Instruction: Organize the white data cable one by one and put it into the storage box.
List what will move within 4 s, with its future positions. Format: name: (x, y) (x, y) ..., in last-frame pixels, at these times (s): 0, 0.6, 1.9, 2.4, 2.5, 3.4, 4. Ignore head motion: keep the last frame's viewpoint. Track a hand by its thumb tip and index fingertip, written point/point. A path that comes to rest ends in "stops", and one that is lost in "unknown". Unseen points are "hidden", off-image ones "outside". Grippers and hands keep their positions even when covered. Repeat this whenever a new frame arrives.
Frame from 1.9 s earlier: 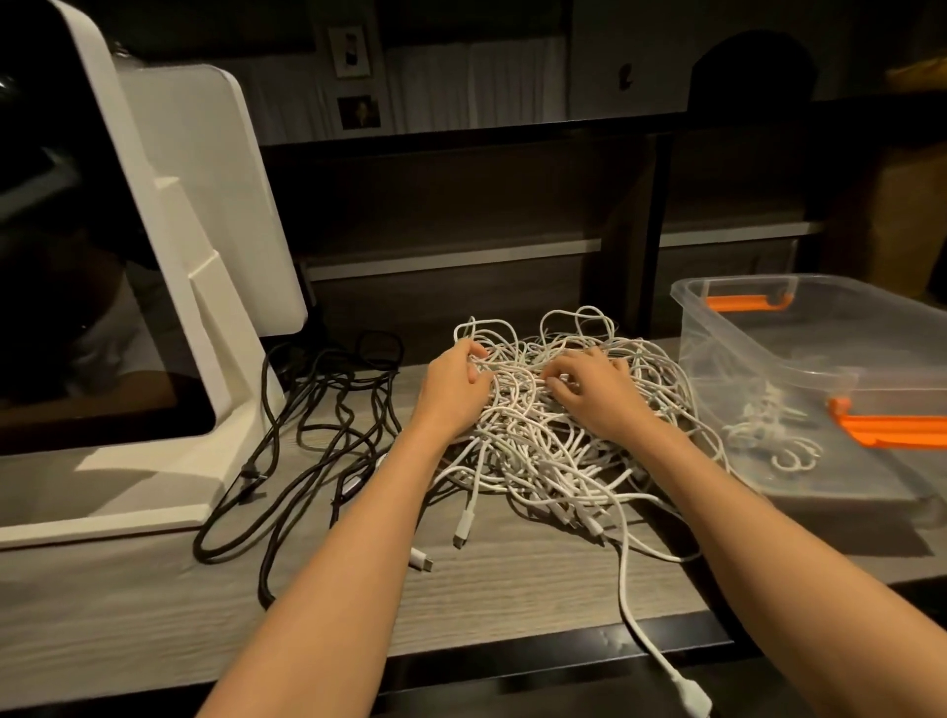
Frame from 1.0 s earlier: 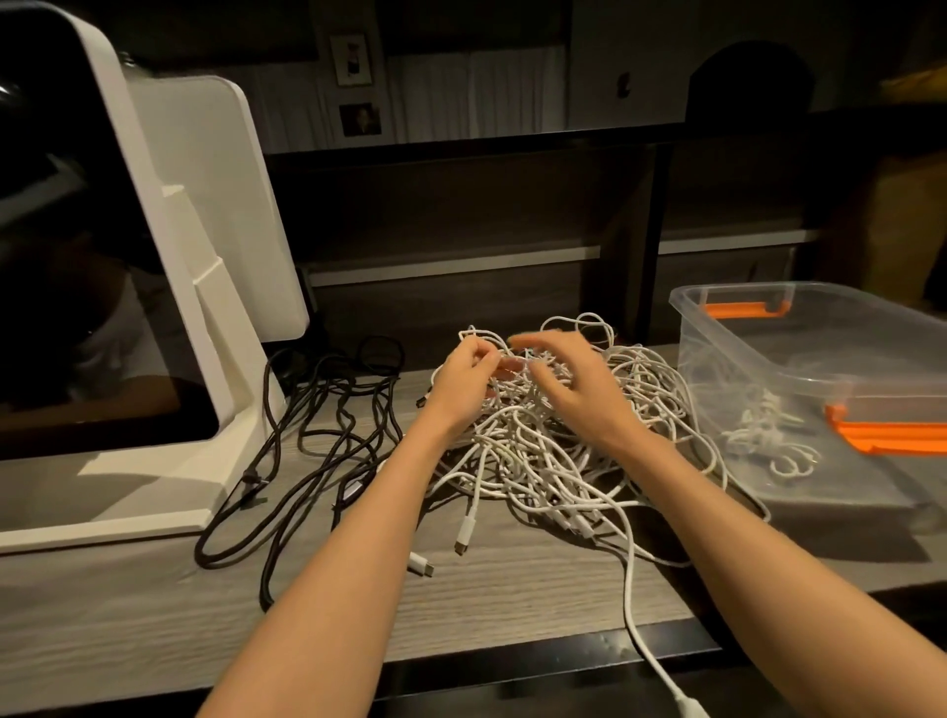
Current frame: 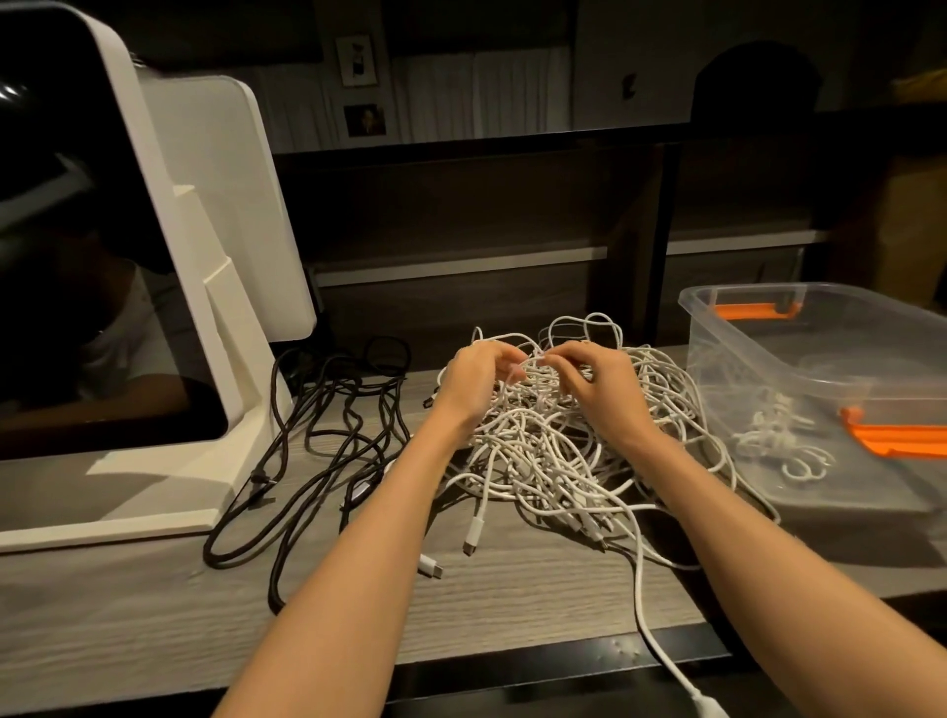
left hand: (503, 343)/(532, 362) (502, 335)/(524, 353) (533, 340)/(536, 387) (491, 323)/(516, 350) (481, 324)/(490, 347) (508, 335)/(527, 374) (455, 333)/(475, 360)
right hand: (547, 356)/(538, 359) (525, 368)/(523, 372) (538, 363)/(548, 385) (533, 386)/(530, 377) (539, 384)/(536, 375) (524, 359)/(528, 377) (549, 357)/(544, 354)

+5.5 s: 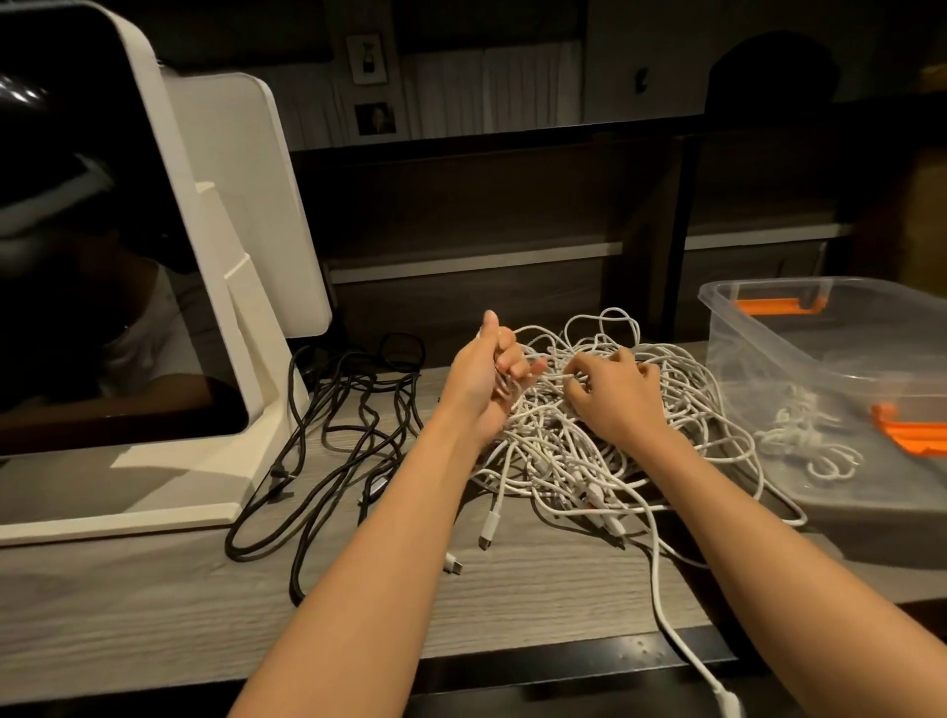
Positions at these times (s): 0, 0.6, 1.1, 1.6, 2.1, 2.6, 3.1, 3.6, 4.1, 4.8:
left hand: (492, 318)/(512, 346) (541, 339)/(551, 395) (512, 336)/(533, 361) (520, 328)/(552, 345) (505, 318)/(553, 346) (494, 328)/(505, 356) (541, 330)/(545, 388) (517, 324)/(545, 335) (487, 323)/(503, 359) (562, 340)/(555, 389)
right hand: (567, 371)/(563, 371) (542, 363)/(557, 372) (563, 389)/(541, 365) (558, 365)/(555, 360) (554, 374)/(549, 363) (580, 366)/(569, 364) (566, 335)/(564, 342) (554, 374)/(551, 342) (572, 376)/(565, 355) (561, 346)/(565, 344)

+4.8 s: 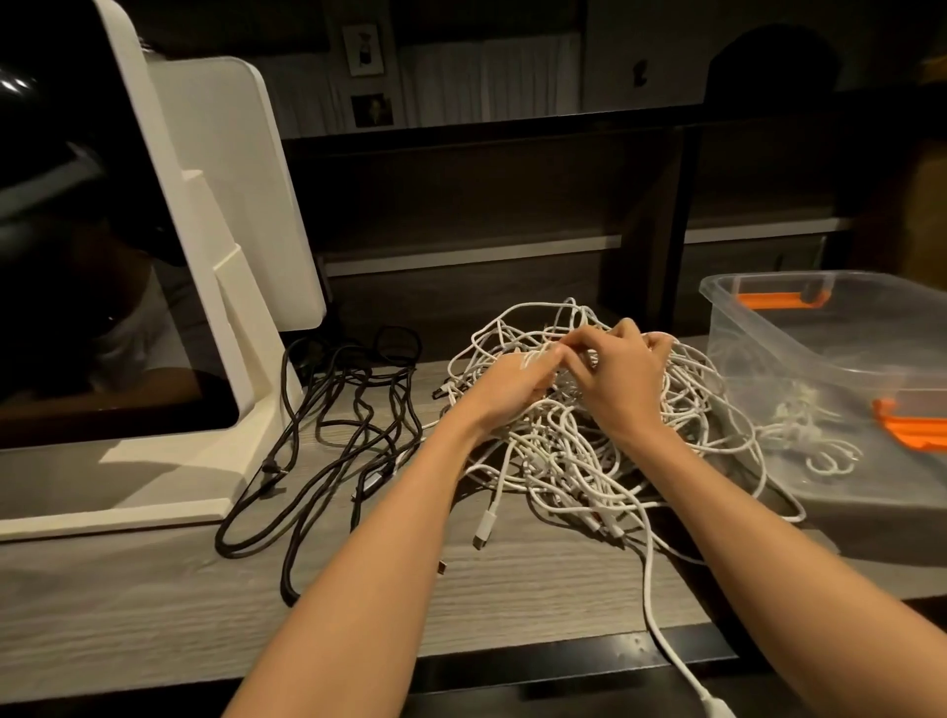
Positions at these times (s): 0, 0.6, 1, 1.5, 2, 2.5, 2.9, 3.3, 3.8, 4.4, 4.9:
left hand: (559, 334)/(553, 384) (502, 316)/(538, 349) (494, 310)/(508, 349) (486, 315)/(503, 350) (481, 311)/(504, 346) (490, 318)/(507, 353) (516, 325)/(532, 359) (528, 335)/(548, 367) (499, 323)/(516, 343) (550, 339)/(546, 376) (494, 311)/(518, 344)
right hand: (558, 340)/(563, 338) (562, 371)/(546, 332) (577, 348)/(578, 307) (568, 328)/(572, 338) (544, 382)/(531, 374) (558, 370)/(545, 361) (567, 354)/(557, 345) (553, 347)/(548, 339) (559, 340)/(554, 343) (538, 348)/(536, 315) (574, 352)/(560, 321)

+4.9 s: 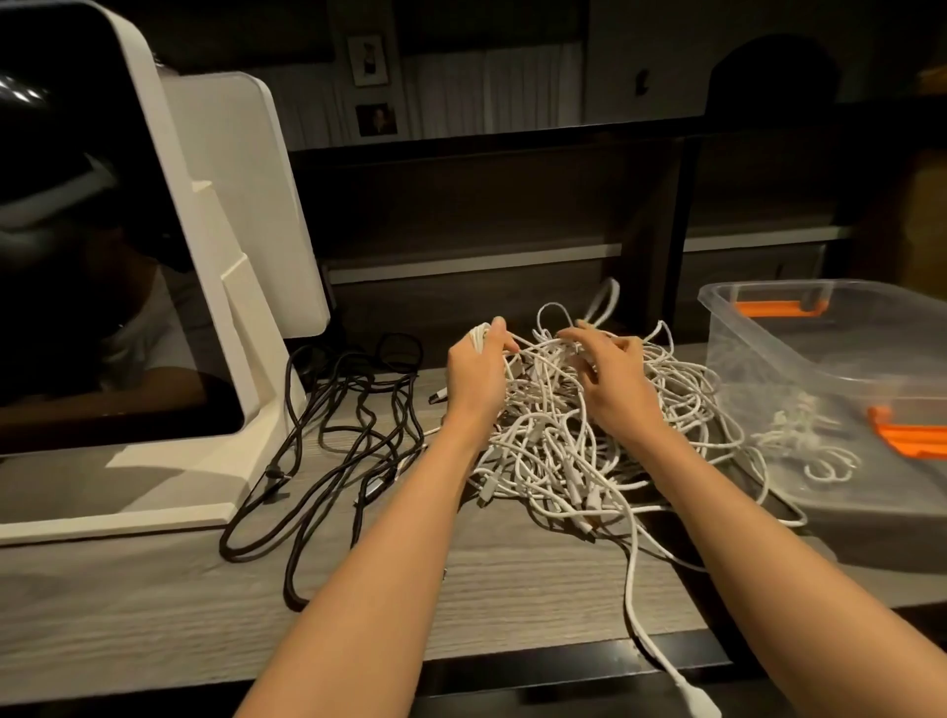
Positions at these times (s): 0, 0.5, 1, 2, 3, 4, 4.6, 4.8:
left hand: (495, 319)/(519, 352) (483, 315)/(508, 316) (542, 372)/(535, 381) (511, 358)/(516, 360) (515, 339)/(518, 339) (501, 370)/(497, 384) (526, 354)/(513, 352) (511, 331)/(499, 370)
right hand: (574, 359)/(560, 328) (574, 332)/(595, 334) (567, 339)/(572, 354) (563, 355)/(577, 350) (569, 382)/(547, 345) (592, 339)/(591, 334) (558, 377)/(552, 383) (564, 356)/(559, 366)

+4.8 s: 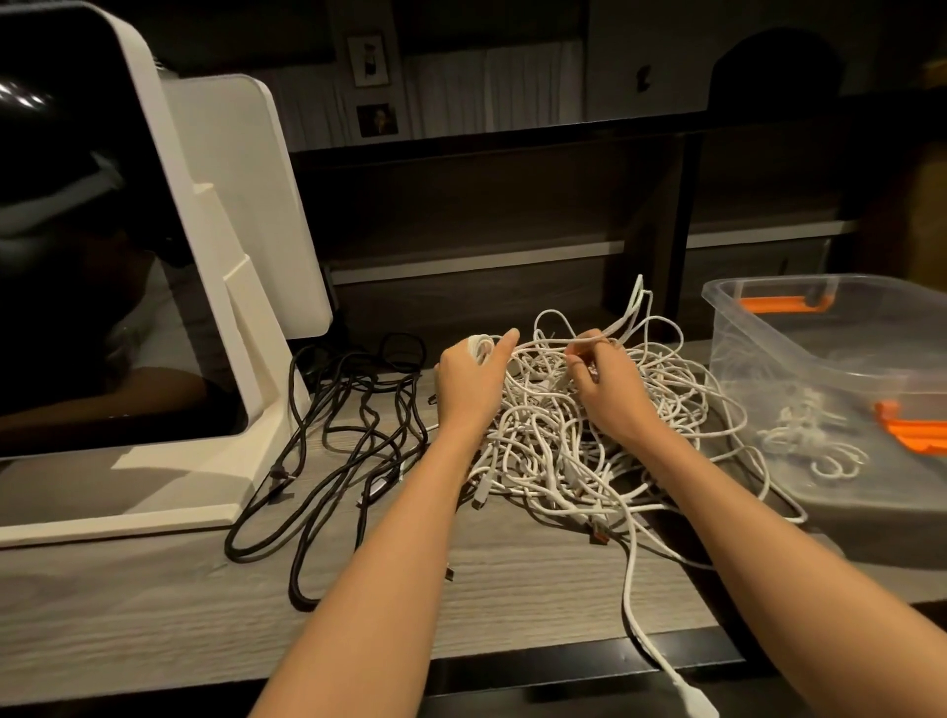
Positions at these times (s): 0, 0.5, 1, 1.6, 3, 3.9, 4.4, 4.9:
left hand: (513, 330)/(502, 369) (540, 372)/(549, 358) (531, 389)/(524, 386) (532, 393)/(512, 401) (527, 366)/(517, 378) (530, 365)/(514, 379) (529, 377)/(514, 402) (547, 356)/(536, 390)
right hand: (567, 354)/(561, 364) (546, 374)/(533, 355) (559, 349)/(546, 356) (555, 345)/(543, 344) (562, 367)/(552, 361) (556, 371)/(554, 360) (544, 368)/(555, 360) (549, 386)/(541, 366)

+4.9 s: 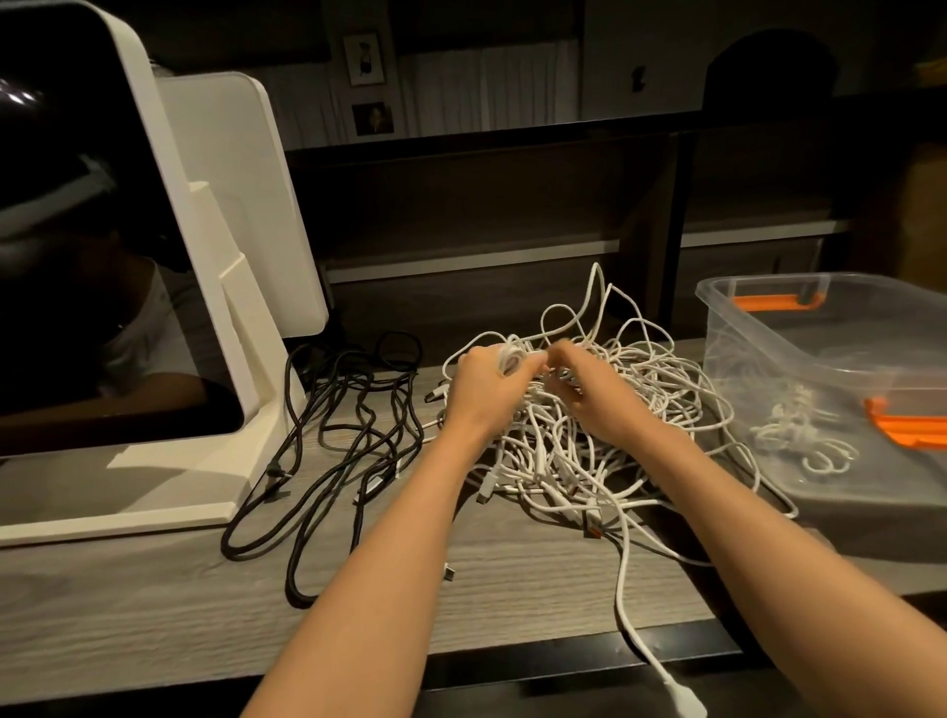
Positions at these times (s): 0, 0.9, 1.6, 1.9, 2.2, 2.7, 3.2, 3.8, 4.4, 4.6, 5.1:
left hand: (543, 354)/(532, 388) (553, 378)/(529, 361) (534, 355)/(524, 378) (513, 348)/(504, 372) (487, 346)/(489, 368) (447, 339)/(455, 350) (502, 335)/(490, 365) (555, 361)/(532, 388) (552, 374)/(534, 346) (552, 371)/(530, 338) (563, 373)/(534, 350)
right hand: (545, 384)/(537, 363) (556, 344)/(548, 343) (528, 372)/(556, 396) (554, 360)/(562, 393) (591, 349)/(581, 375) (631, 328)/(607, 335) (542, 367)/(539, 360) (540, 368)/(540, 377) (557, 338)/(559, 367) (563, 323)/(557, 368) (581, 323)/(558, 321)

